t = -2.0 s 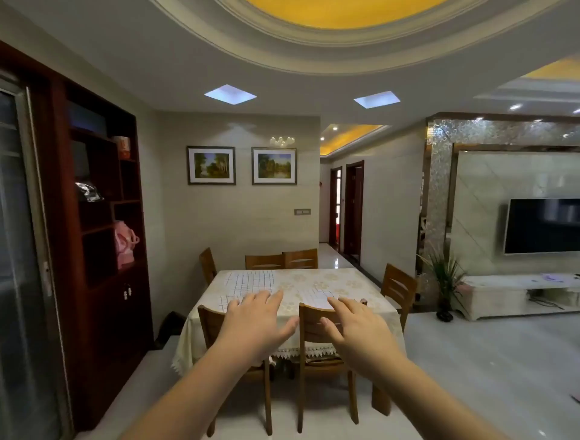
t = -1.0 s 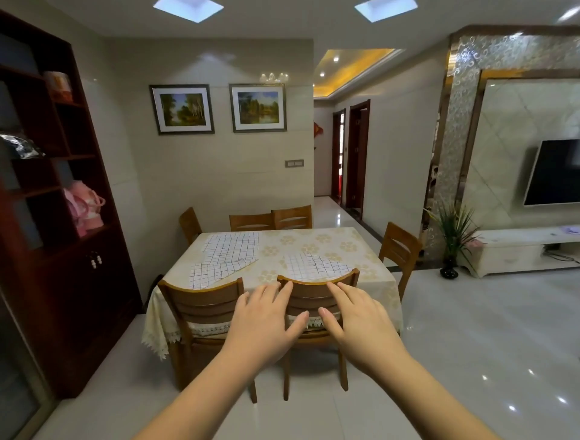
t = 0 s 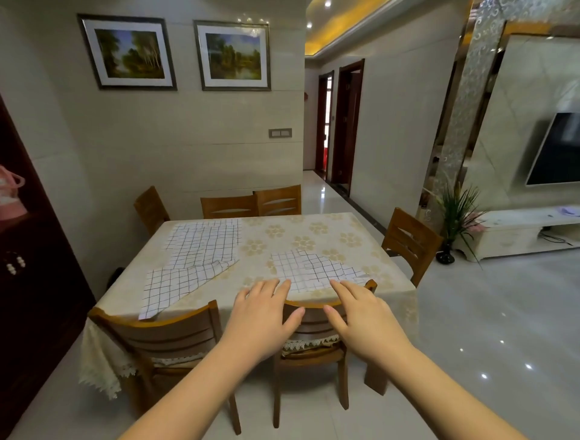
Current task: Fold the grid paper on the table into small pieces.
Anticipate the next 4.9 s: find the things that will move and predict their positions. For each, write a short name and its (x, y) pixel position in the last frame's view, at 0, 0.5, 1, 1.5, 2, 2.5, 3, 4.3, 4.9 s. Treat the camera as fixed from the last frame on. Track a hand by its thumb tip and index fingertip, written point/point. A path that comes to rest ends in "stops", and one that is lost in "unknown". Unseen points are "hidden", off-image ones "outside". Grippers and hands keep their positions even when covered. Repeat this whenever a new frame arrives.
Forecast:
small white grid paper: (313, 270) (313, 270) (313, 270) (313, 270) (313, 270) (318, 271) (318, 270) (309, 249) (300, 262)
left hand: (304, 303)/(291, 271) (328, 265)/(317, 247) (310, 251)/(304, 240) (308, 246)/(307, 236) (313, 259)/(312, 255) (309, 261)/(302, 261) (307, 255)/(300, 253) (278, 252)/(281, 247) (271, 269)/(270, 267)
right hand: (325, 301)/(331, 272) (338, 259)/(339, 244) (313, 247)/(316, 238) (319, 250)/(323, 244) (329, 263)/(331, 259) (336, 270)/(336, 267) (334, 265)/(333, 272) (313, 265)/(314, 262) (307, 279)/(308, 278)

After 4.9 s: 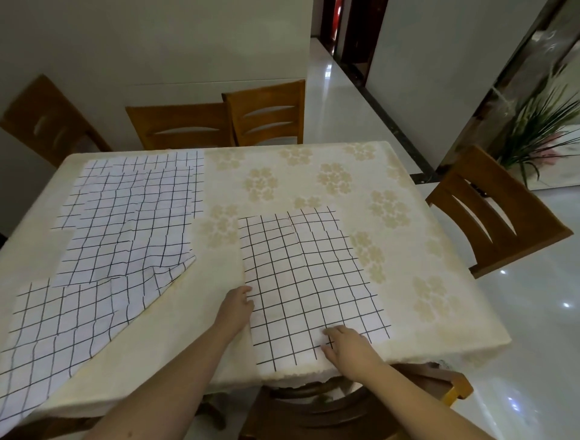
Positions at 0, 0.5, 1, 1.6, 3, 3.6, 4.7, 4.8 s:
small white grid paper: (306, 286) (304, 272) (304, 272) (304, 272) (304, 272) (301, 269) (287, 220) (287, 215)
left hand: (251, 300)/(251, 289) (291, 280)/(291, 259) (284, 282)/(277, 262) (283, 250)/(284, 234) (279, 292)/(268, 273) (269, 272)/(266, 269) (242, 196)/(242, 200) (239, 198)/(237, 202)
right hand: (321, 341)/(322, 324) (302, 278)/(300, 263) (325, 269)/(330, 248) (291, 244)/(287, 234) (331, 276)/(331, 259) (321, 261)/(319, 257) (332, 197)/(328, 194) (336, 199)/(335, 198)

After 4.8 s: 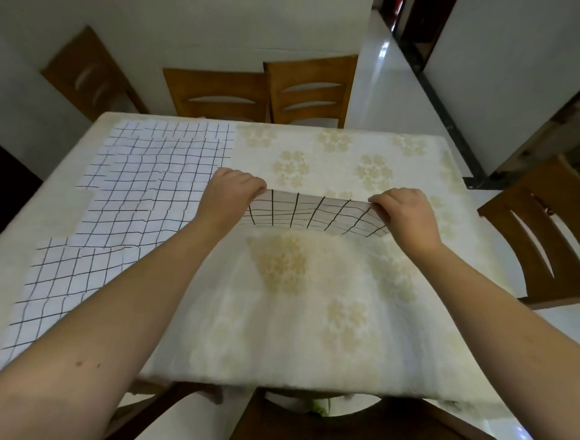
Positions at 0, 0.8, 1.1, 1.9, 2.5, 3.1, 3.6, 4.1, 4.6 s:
small white grid paper: (314, 212) (302, 295) (302, 293) (303, 291) (303, 291) (303, 293) (324, 290) (339, 288) (336, 296)
left hand: (261, 185)/(259, 189) (235, 337)/(233, 334) (260, 314)/(264, 306) (275, 306)/(273, 280) (225, 314)/(214, 311) (235, 322)/(232, 319) (302, 310)/(298, 311) (357, 324)/(354, 312) (302, 305)/(293, 307)
right hand: (375, 201)/(373, 199) (354, 338)/(370, 350) (332, 316)/(329, 309) (327, 302)/(336, 277) (310, 321)/(313, 302) (294, 343)/(302, 313) (323, 319)/(318, 308) (388, 295)/(374, 299) (375, 304)/(374, 300)

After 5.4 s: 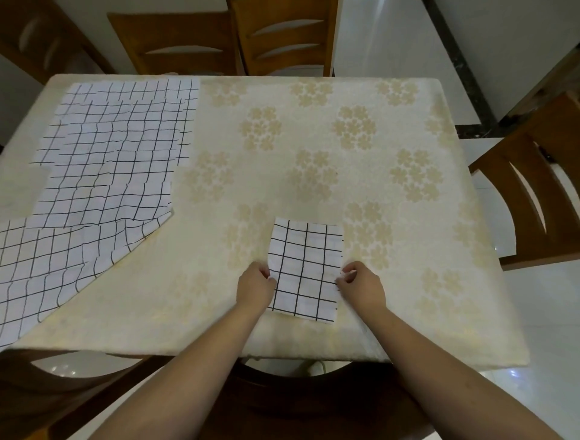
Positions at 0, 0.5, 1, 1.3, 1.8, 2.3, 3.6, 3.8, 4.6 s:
small white grid paper: (304, 269) (300, 290) (324, 278) (319, 275) (318, 275) (318, 275) (305, 274) stops
left hand: (270, 279)/(269, 275) (276, 269)/(275, 271) (273, 248)/(270, 245) (272, 230)/(269, 216) (307, 274)/(303, 249) (278, 243)/(278, 232) (277, 245)/(285, 249) (272, 233)/(286, 245) (291, 245)/(287, 232)
right hand: (341, 278)/(343, 271) (310, 255)/(302, 224) (346, 253)/(352, 244) (353, 245)/(358, 230) (322, 272)/(328, 247) (348, 243)/(351, 234) (330, 228)/(319, 237) (319, 238)/(306, 244) (314, 251)/(318, 255)

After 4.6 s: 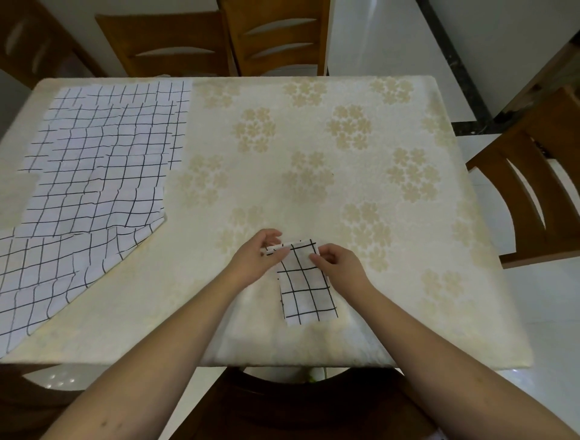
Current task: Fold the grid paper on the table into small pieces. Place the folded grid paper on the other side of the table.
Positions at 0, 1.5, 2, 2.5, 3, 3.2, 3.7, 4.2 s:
small white grid paper: (304, 281) (298, 307) (297, 384) outside outside outside outside outside
left hand: (287, 249)/(283, 236) (253, 301)/(253, 290) (238, 355)/(248, 346) outside outside outside outside outside
right hand: (311, 255)/(316, 258) (333, 301)/(335, 302) (338, 413)/(350, 392) outside outside outside outside outside

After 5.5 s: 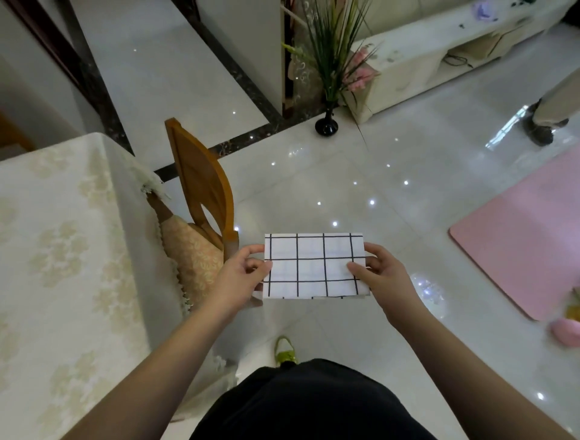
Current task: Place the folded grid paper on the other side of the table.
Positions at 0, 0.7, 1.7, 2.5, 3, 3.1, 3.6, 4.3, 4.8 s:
small white grid paper: (314, 266) (320, 151) (233, 85) (192, 45) (143, 52) (129, 55) (65, 66) (20, 85) (25, 124)
left hand: (270, 262)/(269, 246) (286, 153)/(283, 144) (206, 92)/(198, 90) (171, 53)/(164, 52) (126, 64)/(119, 62) (112, 69)/(105, 69) (49, 83)/(40, 82) (25, 98)/(20, 103) (49, 132)/(51, 137)
right hand: (350, 264)/(354, 245) (346, 144)/(346, 132) (251, 73)/(247, 66) (203, 34)/(197, 30) (150, 37)/(143, 35) (135, 39)/(128, 38) (72, 50)/(64, 51) (7, 72)/outside outside

